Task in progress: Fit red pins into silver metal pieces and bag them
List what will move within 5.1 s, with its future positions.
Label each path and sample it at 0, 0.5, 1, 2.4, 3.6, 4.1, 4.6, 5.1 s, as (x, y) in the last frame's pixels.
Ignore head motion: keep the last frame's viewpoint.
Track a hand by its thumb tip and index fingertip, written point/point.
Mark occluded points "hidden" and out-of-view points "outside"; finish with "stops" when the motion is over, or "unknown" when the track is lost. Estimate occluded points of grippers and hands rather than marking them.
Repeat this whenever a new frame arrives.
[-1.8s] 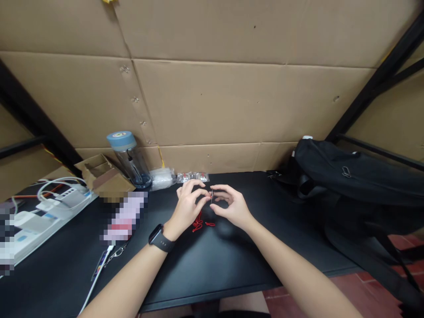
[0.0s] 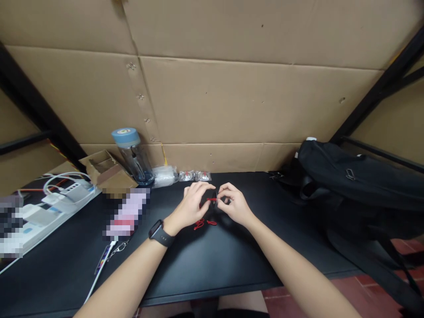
silver metal disc: (217, 200) (214, 201) (218, 199) (219, 198) (219, 198) (216, 201) (213, 203) (210, 206)
silver metal disc: hidden hidden hidden (223, 187) (212, 194) (211, 196) (213, 197) (218, 196)
red pin: (213, 201) (209, 202) (221, 196) hidden hidden hidden hidden (213, 204)
red pin: (211, 223) (211, 223) (211, 223) (210, 192) (209, 194) (208, 195) (211, 197) (215, 195)
left hand: (209, 202)/(216, 190) (215, 209)/(215, 196) (209, 205)/(211, 189) (208, 192)/(209, 192) (207, 195)/(210, 194) (207, 197)/(210, 196) (208, 195)/(211, 196) (215, 208)/(217, 204)
right hand: (218, 202)/(216, 202) (216, 203)/(215, 204) (223, 197)/(223, 198) (225, 197)/(223, 181) (210, 206)/(217, 192) (209, 206)/(216, 195) (218, 196)/(216, 200) (218, 201)/(218, 204)

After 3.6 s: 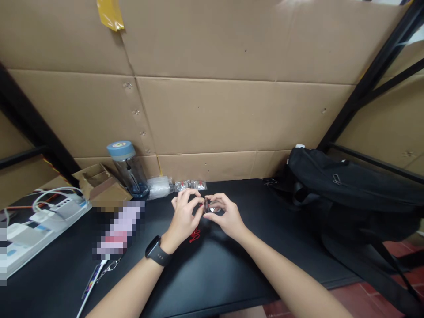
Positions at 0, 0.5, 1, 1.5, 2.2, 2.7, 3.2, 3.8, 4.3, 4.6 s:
silver metal disc: (215, 208) (211, 211) (208, 213) (205, 216) (204, 206) (205, 201) (207, 203) (207, 206) (213, 202) (213, 202)
silver metal disc: (207, 204) (206, 205) (208, 206) (213, 206) (210, 202) (209, 201) (209, 203) (209, 205) (215, 201) (215, 201)
red pin: hidden hidden hidden (209, 214) (202, 206) (202, 201) (205, 204) (205, 207) (208, 201) (209, 201)
red pin: (203, 204) (203, 205) (206, 207) (210, 204) (216, 201) (214, 201) (214, 202) (213, 205) (219, 202) (220, 202)
left hand: (202, 205)/(205, 203) (202, 207)/(205, 206) (203, 205)/(206, 206) (211, 218)/(212, 214) (201, 206)/(204, 208) (201, 201)/(202, 202) (205, 205)/(206, 205) (205, 207)/(207, 206) (155, 195)/(158, 195) (158, 198)/(162, 194)
right hand: (205, 216)/(211, 202) (204, 216)/(211, 204) (213, 205)/(211, 210) (213, 210)/(214, 214) (215, 201)/(214, 203) (214, 202)/(213, 202) (212, 205)/(212, 204) (208, 216)/(208, 196) (213, 208)/(213, 193) (213, 207)/(214, 193)

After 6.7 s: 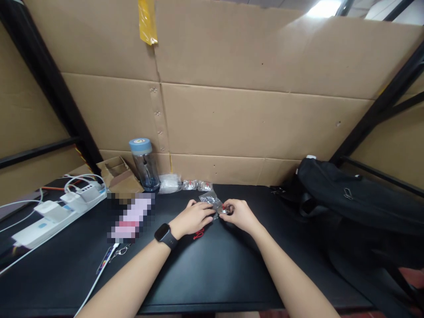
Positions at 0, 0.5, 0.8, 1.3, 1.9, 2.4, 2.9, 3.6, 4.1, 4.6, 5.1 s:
silver metal disc: (224, 212) (219, 212) (217, 209) (213, 208) (212, 203) (210, 199) (214, 202) (215, 202) (216, 204) (221, 206) (217, 199)
silver metal disc: (225, 211) (220, 211) (217, 208) (214, 207) (213, 202) (211, 198) (215, 201) (216, 201) (216, 203) (222, 205) (218, 198)
red pin: (228, 208) (223, 210) (220, 207) (218, 205) (214, 201) hidden hidden hidden hidden hidden hidden
small clear plastic bag: (211, 201) (211, 200) (210, 201) (209, 201) (210, 208) (209, 201) (211, 202) (214, 199) (215, 203) (220, 206) (216, 198)
left hand: (213, 218)/(218, 213) (212, 224)/(217, 218) (211, 224)/(217, 220) (208, 226)/(217, 222) (206, 222)/(215, 206) (206, 218)/(212, 207) (207, 203)/(207, 204) (206, 203)/(207, 206) (208, 202)/(205, 195) (219, 218)/(211, 194) (208, 202)/(208, 191)
right hand: (222, 215)/(222, 210) (221, 215)/(217, 213) (218, 210)/(219, 210) (216, 208)/(217, 206) (222, 206)/(216, 203) (214, 212)/(212, 207) (216, 209)/(213, 201) (221, 203)/(222, 205) (224, 202)/(224, 205) (227, 198)/(227, 199) (224, 203)/(227, 199)

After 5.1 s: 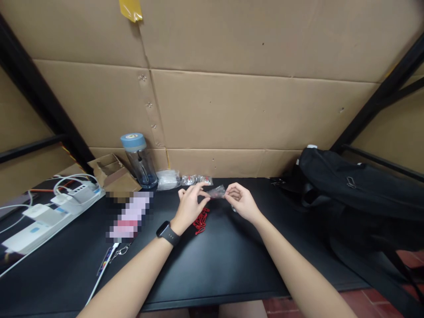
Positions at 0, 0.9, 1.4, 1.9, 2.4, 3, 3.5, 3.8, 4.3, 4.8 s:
silver metal disc: (218, 193) (213, 205) (218, 199) (222, 181) stops
silver metal disc: (219, 193) (214, 204) (218, 199) (222, 180) stops
silver metal disc: (236, 207) (236, 207) (236, 207) (236, 207) (236, 207) (237, 204) (222, 195) (215, 198) (215, 200) (217, 201)
small clear plastic bag: (217, 193) (213, 204) (218, 200) (222, 181) stops
left hand: (209, 197)/(208, 186) (211, 208)/(210, 203) (214, 201)/(212, 201) (204, 208)/(206, 208) (207, 209)/(205, 211) (209, 205)/(210, 205) (210, 199)/(212, 198) (212, 199)/(214, 201) stops
right hand: (225, 197)/(227, 193) (220, 205)/(215, 205) (220, 205)/(219, 193) (223, 183)/(225, 177) (236, 212)/(230, 200) (241, 209)/(234, 199) (224, 204)/(223, 189) (215, 207)/(218, 191) (214, 211)/(218, 198) (220, 203)/(217, 205)

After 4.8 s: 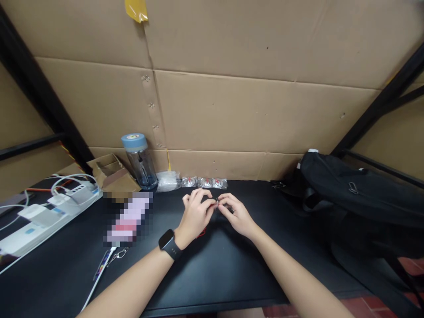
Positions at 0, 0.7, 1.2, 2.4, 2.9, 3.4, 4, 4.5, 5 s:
silver metal disc: (218, 204) (221, 213) stops
silver metal disc: hidden (235, 207) (238, 208) (218, 205) (218, 205) (219, 204) (222, 215) (228, 230) (229, 228)
red pin: (216, 205) (223, 210) stops
red pin: hidden hidden hidden (215, 205) (215, 205) (215, 204) (226, 217) (230, 226) (230, 224)
left hand: (214, 205)/(216, 205) (184, 195)/(189, 191) (205, 213)/(204, 214) (215, 203)/(217, 204) (215, 205)/(218, 205) (215, 206)/(216, 205) (168, 188)/(169, 190) (212, 203)/(216, 200) (221, 212)/(221, 213)
right hand: (221, 206)/(218, 209) (231, 210)/(228, 207) (239, 216)/(235, 208) (217, 215)/(219, 195) (216, 217)/(219, 197) (223, 205)/(220, 210) (229, 216)/(230, 219) (234, 229)/(231, 228) (233, 225)/(230, 229)

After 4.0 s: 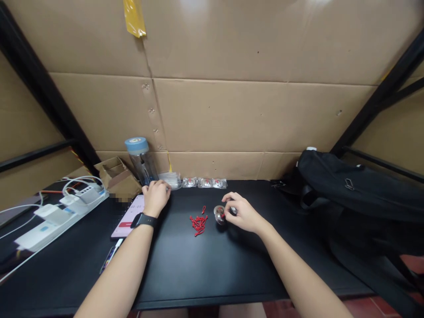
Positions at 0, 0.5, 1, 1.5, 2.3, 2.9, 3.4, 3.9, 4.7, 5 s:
silver metal disc: (219, 211) (219, 211) (219, 212) (215, 197) (219, 203) (219, 204) (225, 200) (227, 199) (231, 210) (227, 215)
silver metal disc: (219, 213) (226, 228) (227, 226) (225, 197) (221, 203) (220, 204) (227, 199) (228, 199) (231, 209) (227, 214)
red pin: (220, 208) (220, 208) (219, 210) (212, 197) (216, 203) (215, 205) (222, 201) (224, 201) hidden hidden
red pin: (223, 215) (227, 223) (228, 222) (228, 198) (224, 204) (228, 201) (231, 198) (232, 198) (232, 206) (228, 212)
small clear plastic bag: hidden hidden hidden hidden hidden (203, 193) (204, 200) (208, 196) (215, 202) (215, 202)
left hand: (169, 188)/(169, 190) (210, 202)/(214, 199) (219, 211)/(220, 212) (210, 196)/(211, 198) (215, 202)/(215, 202) (197, 205)/(202, 203) (192, 205)/(206, 199) (200, 200)/(202, 201) (215, 224)/(220, 221) (214, 225)/(220, 221)
right hand: (226, 214)/(227, 217) (231, 226)/(229, 226) (231, 223)/(228, 227) (230, 197)/(228, 197) (223, 201)/(218, 194) (222, 206)/(219, 195) (226, 203)/(224, 191) (226, 203)/(225, 192) (229, 217)/(226, 207) (224, 223)/(224, 217)

